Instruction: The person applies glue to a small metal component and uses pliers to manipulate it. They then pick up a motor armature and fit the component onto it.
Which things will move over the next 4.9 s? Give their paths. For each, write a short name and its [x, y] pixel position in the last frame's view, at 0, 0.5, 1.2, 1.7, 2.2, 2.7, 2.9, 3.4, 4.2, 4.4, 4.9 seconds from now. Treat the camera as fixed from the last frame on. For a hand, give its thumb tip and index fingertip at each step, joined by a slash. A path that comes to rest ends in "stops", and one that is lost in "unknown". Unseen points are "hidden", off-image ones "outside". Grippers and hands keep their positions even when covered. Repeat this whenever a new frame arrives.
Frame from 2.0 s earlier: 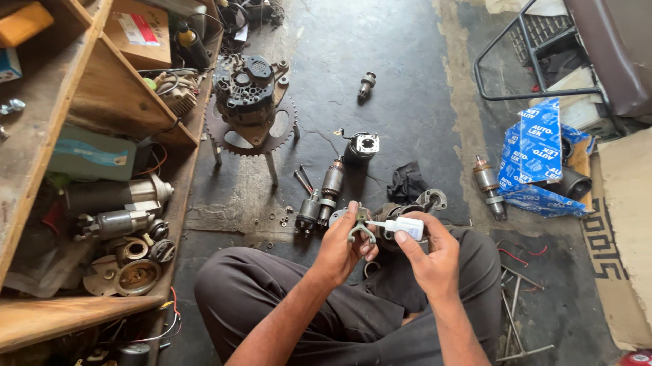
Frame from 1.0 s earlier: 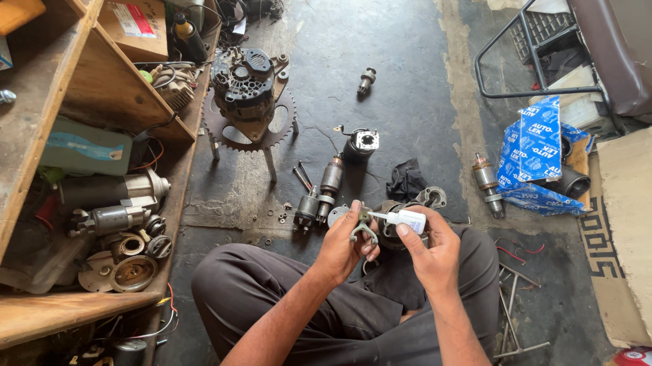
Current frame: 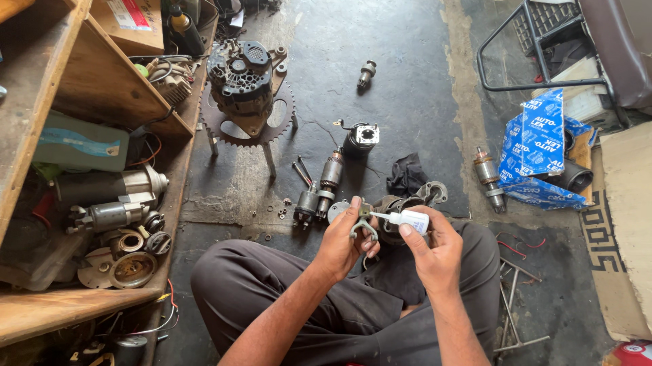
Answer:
small white glue bottle: [412, 220] [405, 219] [406, 217] [415, 216] hidden hidden hidden hidden hidden hidden [320, 254]
Y-shaped metal fork lever: [363, 223] [364, 224] [365, 225] [363, 223] [336, 210] [342, 216] [347, 216] [352, 217] [362, 225] [364, 227] [370, 233]
small black rubber piece: hidden hidden hidden hidden hidden hidden hidden [383, 208] [382, 211] [374, 219] [373, 218]
left hand: [352, 198]/[366, 220] [352, 198]/[367, 222] [354, 199]/[367, 223] [350, 197]/[368, 220] [322, 188]/[344, 202] [330, 194]/[358, 206] [335, 194]/[366, 203] [337, 193]/[368, 199] [351, 201]/[375, 217] [356, 202]/[377, 215] [367, 206]/[380, 220]
right hand: [405, 227]/[408, 211] [398, 225]/[402, 209] [399, 225]/[403, 209] [415, 228]/[419, 209] [326, 254]/[332, 234] [331, 262]/[331, 227] [375, 240]/[378, 229] [383, 217]/[384, 207] [389, 217]/[388, 202] [383, 222]/[376, 214] [381, 222]/[376, 217]

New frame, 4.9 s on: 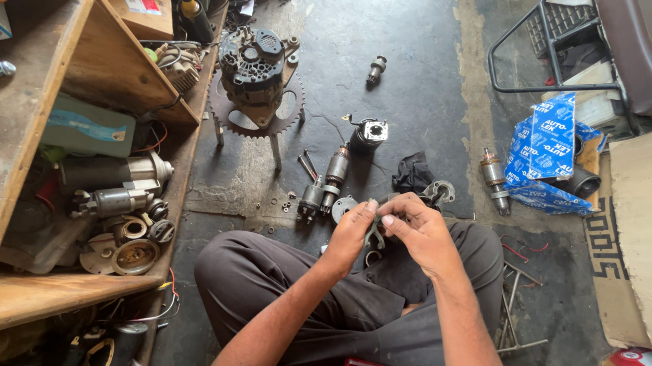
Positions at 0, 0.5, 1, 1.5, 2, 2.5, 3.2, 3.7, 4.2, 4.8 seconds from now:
small black rubber piece: [378, 216] [377, 213] hidden hidden hidden hidden [388, 222] [384, 228] stops
left hand: [372, 202]/[384, 218] [370, 205]/[386, 218] [366, 207]/[380, 220] [359, 203]/[374, 214] [360, 206]/[373, 216] [366, 209]/[380, 208] [379, 233]/[386, 211] stops
right hand: [386, 219]/[381, 214] [381, 221]/[380, 207] [378, 222]/[376, 215] [372, 221]/[373, 211] [372, 225]/[372, 217] [377, 223]/[386, 209] [393, 233]/[401, 218] [388, 240]/[396, 227] [387, 241]/[394, 226] [390, 236]/[398, 221]

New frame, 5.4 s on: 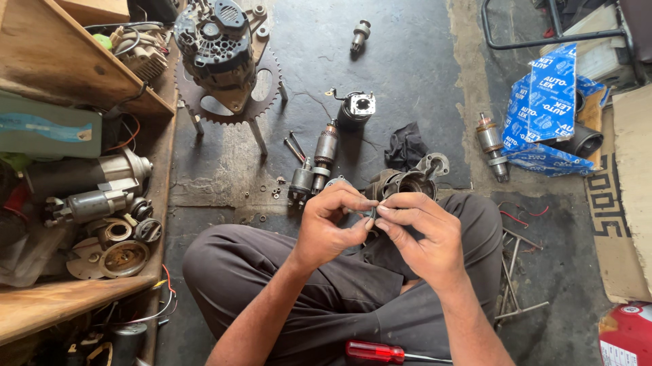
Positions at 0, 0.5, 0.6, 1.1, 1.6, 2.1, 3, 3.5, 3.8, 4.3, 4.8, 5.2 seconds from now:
Y-shaped metal fork lever: [371, 216] [373, 230] [384, 233] [388, 241] [380, 219] [376, 206] [375, 218] [339, 202] [320, 193] [288, 179] [400, 243] [409, 250]
small black rubber piece: [374, 212] [388, 235] [391, 233] [386, 225] [381, 216] hidden hidden hidden hidden hidden hidden [410, 244]
left hand: [370, 223]/[372, 207] [380, 239]/[383, 226] [380, 235]/[383, 227] [380, 231]/[382, 225] [373, 216]/[377, 208] [375, 208]/[378, 198] [377, 209]/[378, 203] [381, 209]/[383, 203] [381, 211]/[382, 205] [281, 174]/[286, 162] [397, 242]/[405, 228] [401, 242]/[412, 233]
right hand: [379, 223]/[384, 211] [385, 247]/[387, 228] [386, 247]/[387, 230] [384, 248]/[381, 229] [377, 228]/[386, 210] [388, 211]/[389, 202] [386, 210]/[392, 207] [389, 211]/[396, 208] [388, 211]/[395, 208] [533, 243]/[539, 235] [484, 247]/[489, 242] [509, 247]/[504, 246]

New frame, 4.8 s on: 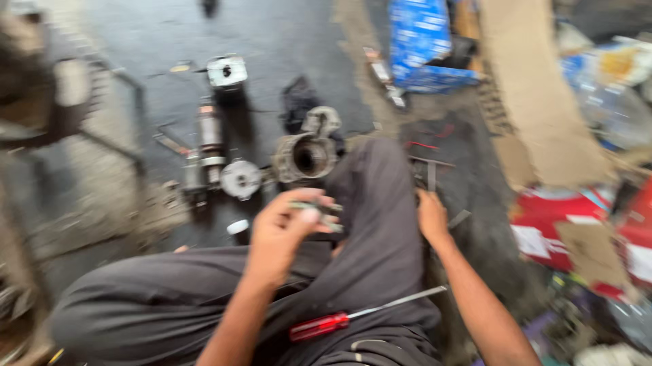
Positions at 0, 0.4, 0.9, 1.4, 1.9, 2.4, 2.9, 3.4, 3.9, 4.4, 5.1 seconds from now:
Y-shaped metal fork lever: [316, 211] [327, 215] [321, 214] [323, 214] [322, 216] [325, 219] [325, 216] [327, 212] [327, 222] [327, 226] [322, 225]
pink-handled needle-nose pliers: hidden [437, 184] [374, 212] [359, 212] [357, 214] [357, 219] [356, 222] [364, 217] [375, 212] [376, 215] [369, 212]
left hand: [312, 213]/[317, 195] [317, 211]/[327, 197] [319, 219]/[321, 196] [317, 216]/[315, 201] [313, 217]/[309, 206] [318, 221]/[317, 200] [317, 221]/[314, 200] [323, 221]/[317, 199] [323, 230]/[321, 212] [324, 234]/[324, 217] [319, 233]/[317, 214]
right hand: [402, 183]/[407, 176] [424, 175]/[421, 174] [402, 233]/[383, 217] [385, 235]/[363, 212] [379, 234]/[359, 214] [377, 238]/[362, 222] [373, 239]/[360, 226] [379, 241]/[367, 224] [402, 228]/[380, 208] [407, 232]/[377, 205] [390, 223]/[375, 201]

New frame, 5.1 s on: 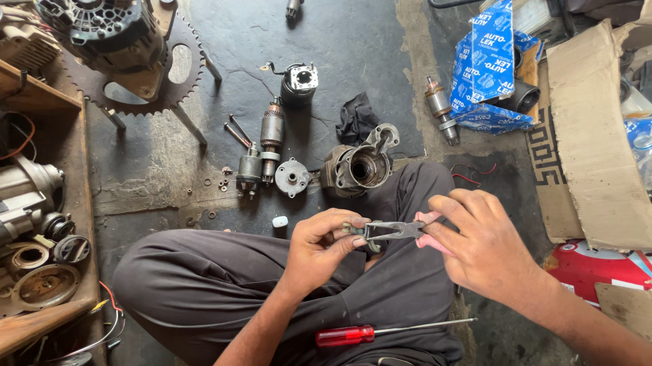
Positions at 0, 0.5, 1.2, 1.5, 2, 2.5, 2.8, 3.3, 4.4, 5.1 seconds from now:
Y-shaped metal fork lever: [365, 235] [363, 236] [379, 248] [360, 232] [361, 242] [360, 233] [365, 234] [353, 250] [359, 241] [368, 243]
pink-handled needle-nose pliers: [416, 231] [415, 234] [402, 237] [437, 218] [414, 224] [416, 229] [424, 240] [434, 236] [414, 216] [405, 216]
left hand: [360, 242]/[362, 223] [358, 242]/[360, 225] [373, 254]/[375, 235] [349, 232]/[354, 216] [358, 239]/[367, 221] [360, 238]/[359, 215] [358, 238]/[362, 218] [347, 239]/[363, 224] [340, 217]/[363, 223] [340, 218]/[365, 215]
right hand: [435, 246]/[424, 221] [427, 250]/[422, 225] [418, 251]/[412, 232] [457, 235]/[444, 222] [427, 231]/[415, 206] [432, 245]/[428, 221] [441, 258]/[434, 258] [447, 244]/[438, 215] [429, 229]/[423, 195] [426, 217]/[411, 193]

